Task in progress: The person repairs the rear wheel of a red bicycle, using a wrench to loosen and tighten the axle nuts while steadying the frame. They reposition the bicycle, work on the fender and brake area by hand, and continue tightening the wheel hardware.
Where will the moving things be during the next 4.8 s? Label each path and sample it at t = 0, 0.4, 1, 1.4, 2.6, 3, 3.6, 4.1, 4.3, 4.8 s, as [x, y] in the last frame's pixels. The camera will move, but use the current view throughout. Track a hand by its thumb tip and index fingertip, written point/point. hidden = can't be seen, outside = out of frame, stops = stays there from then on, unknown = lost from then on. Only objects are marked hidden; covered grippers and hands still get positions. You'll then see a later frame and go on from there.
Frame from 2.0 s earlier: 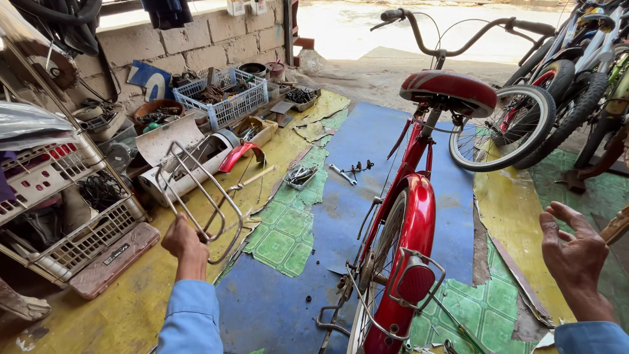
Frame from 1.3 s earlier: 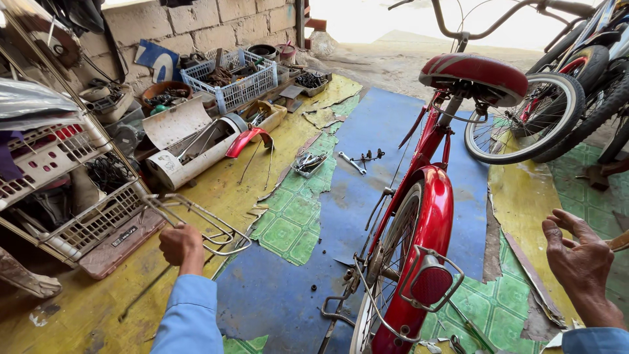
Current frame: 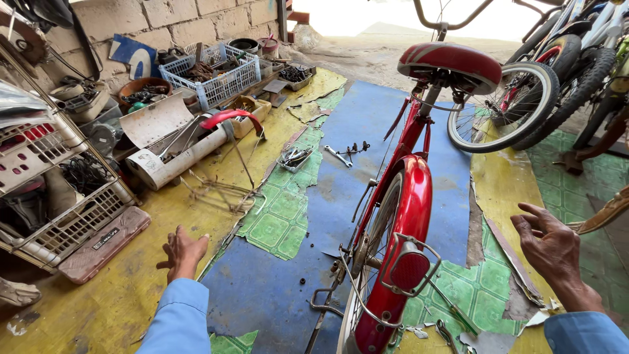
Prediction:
left hand: [210, 233]/[177, 220] [230, 231]/[199, 220] [365, 152]/[351, 155] [521, 201]/[469, 184] [395, 233]/[391, 243] [397, 247]/[388, 251] [390, 245]/[382, 248] [376, 249]/[372, 253] [379, 246]/[374, 251] [382, 242]/[377, 249]
right hand: [516, 219]/[522, 204] [534, 227]/[539, 211] [523, 227]/[523, 213] [528, 229]/[508, 220] [450, 271]/[450, 281] [450, 276]/[447, 282] [452, 270]/[450, 279] stops

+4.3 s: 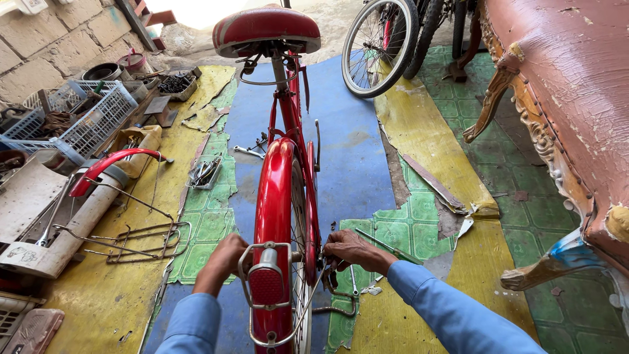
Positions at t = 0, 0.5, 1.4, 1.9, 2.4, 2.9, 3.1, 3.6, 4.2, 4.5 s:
left hand: [255, 255]/[252, 262] [254, 250]/[250, 260] [250, 256]/[246, 262] [260, 252]/[264, 256] [257, 251]/[259, 260] [257, 253]/[259, 260] [255, 248]/[254, 259] [254, 252]/[252, 256] [239, 253]/[245, 251] [238, 248]/[245, 247]

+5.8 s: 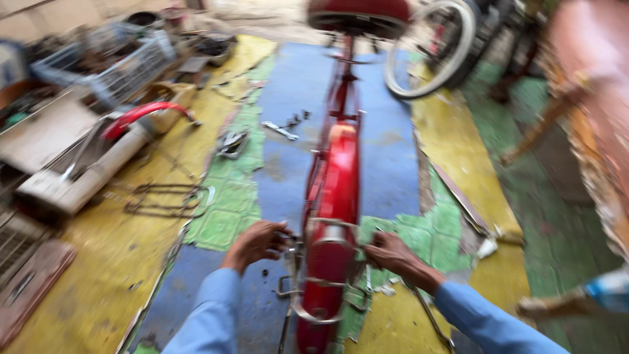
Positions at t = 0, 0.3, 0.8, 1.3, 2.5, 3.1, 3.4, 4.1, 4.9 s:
red bicycle: [340, 143] [336, 140] [318, 133] [308, 135] [329, 130] [306, 128] [299, 129] [294, 125] [299, 122]
left hand: [289, 220]/[296, 233] [284, 225]/[290, 234] [270, 227]/[274, 225] [258, 228]/[260, 227] [268, 230]/[276, 229] [281, 199]/[280, 195] [288, 196]/[288, 192] [283, 196]/[285, 190] [278, 190]/[280, 185]
right hand: [367, 248]/[372, 255] [366, 242]/[367, 249] [355, 237]/[358, 242] [343, 242]/[350, 246] [387, 231]/[377, 235] [383, 184]/[368, 192] [376, 180]/[367, 188] [366, 176]/[361, 181] [325, 88]/[327, 86]

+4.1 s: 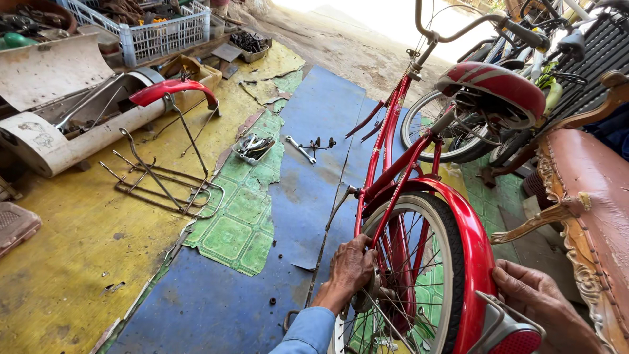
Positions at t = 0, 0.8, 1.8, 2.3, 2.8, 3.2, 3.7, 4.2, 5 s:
red bicycle: [411, 190] [406, 184] [400, 185] [404, 186] [404, 186] [397, 186] [388, 184] [385, 179] [415, 193]
left hand: [375, 251]/[370, 243] [377, 246]/[374, 239] [374, 248]/[372, 240] [376, 250]/[373, 241] [377, 249]/[373, 245] [377, 248]/[367, 251] [371, 249]/[362, 254] [366, 243]/[357, 248] [379, 258]/[369, 261]
right hand: [499, 270]/[480, 269] [439, 162]/[430, 157] [442, 182]/[423, 169] [448, 194]/[436, 175] [443, 195]/[429, 172] [428, 174]/[410, 167] [433, 186]/[422, 171] [432, 171]/[423, 165] [439, 169]/[429, 170]

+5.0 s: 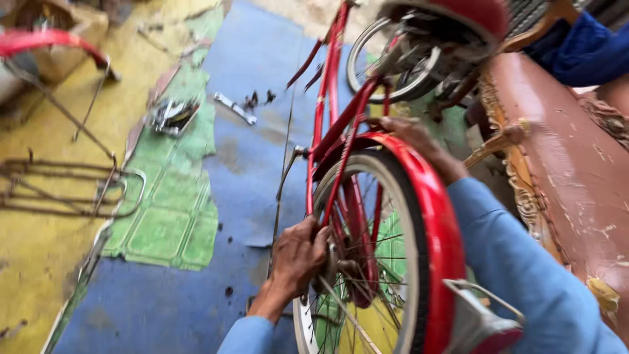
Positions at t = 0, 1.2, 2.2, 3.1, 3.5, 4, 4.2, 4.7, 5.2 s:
red bicycle: [359, 148] [371, 144] [345, 148] [395, 135] [389, 137] [392, 138] [392, 136] [388, 139] [409, 135]
small silver wrench: hidden [358, 268] hidden [400, 133] [394, 136] [392, 139] [392, 136] [388, 131] [400, 137]
left hand: [327, 227]/[318, 231] [343, 226]/[341, 228] [312, 201]/[307, 197] [372, 126]/[369, 129] [369, 127]/[363, 134] [375, 124]/[367, 128] [377, 124]/[370, 128] [371, 126]/[364, 130] [397, 121]/[397, 127]
right hand: [382, 116]/[371, 118] [391, 276]/[399, 278] [370, 225]/[367, 228] [419, 137]/[422, 124] [414, 141]/[414, 128] [411, 139]/[409, 128] [410, 134]/[408, 127] [409, 134]/[405, 128] [423, 140]/[421, 129]

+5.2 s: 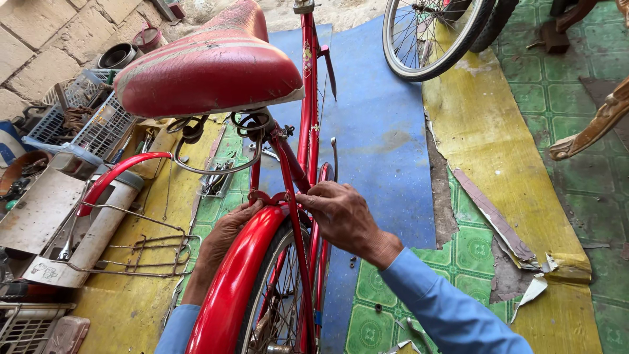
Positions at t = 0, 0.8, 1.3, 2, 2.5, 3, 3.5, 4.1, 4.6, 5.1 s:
small silver wrench: [295, 202] [299, 200] [294, 189] [305, 205] [307, 207] [302, 200] [297, 194] [296, 197] [296, 203] [300, 214]
right hand: [305, 209]/[295, 198] [306, 206]/[294, 195] [290, 194]/[288, 190] [327, 199]/[315, 204] [319, 215]/[318, 213] [307, 204]/[303, 202] [300, 197]/[294, 196] [282, 199]/[271, 198] [286, 195]/[274, 208] [302, 200]/[290, 207]

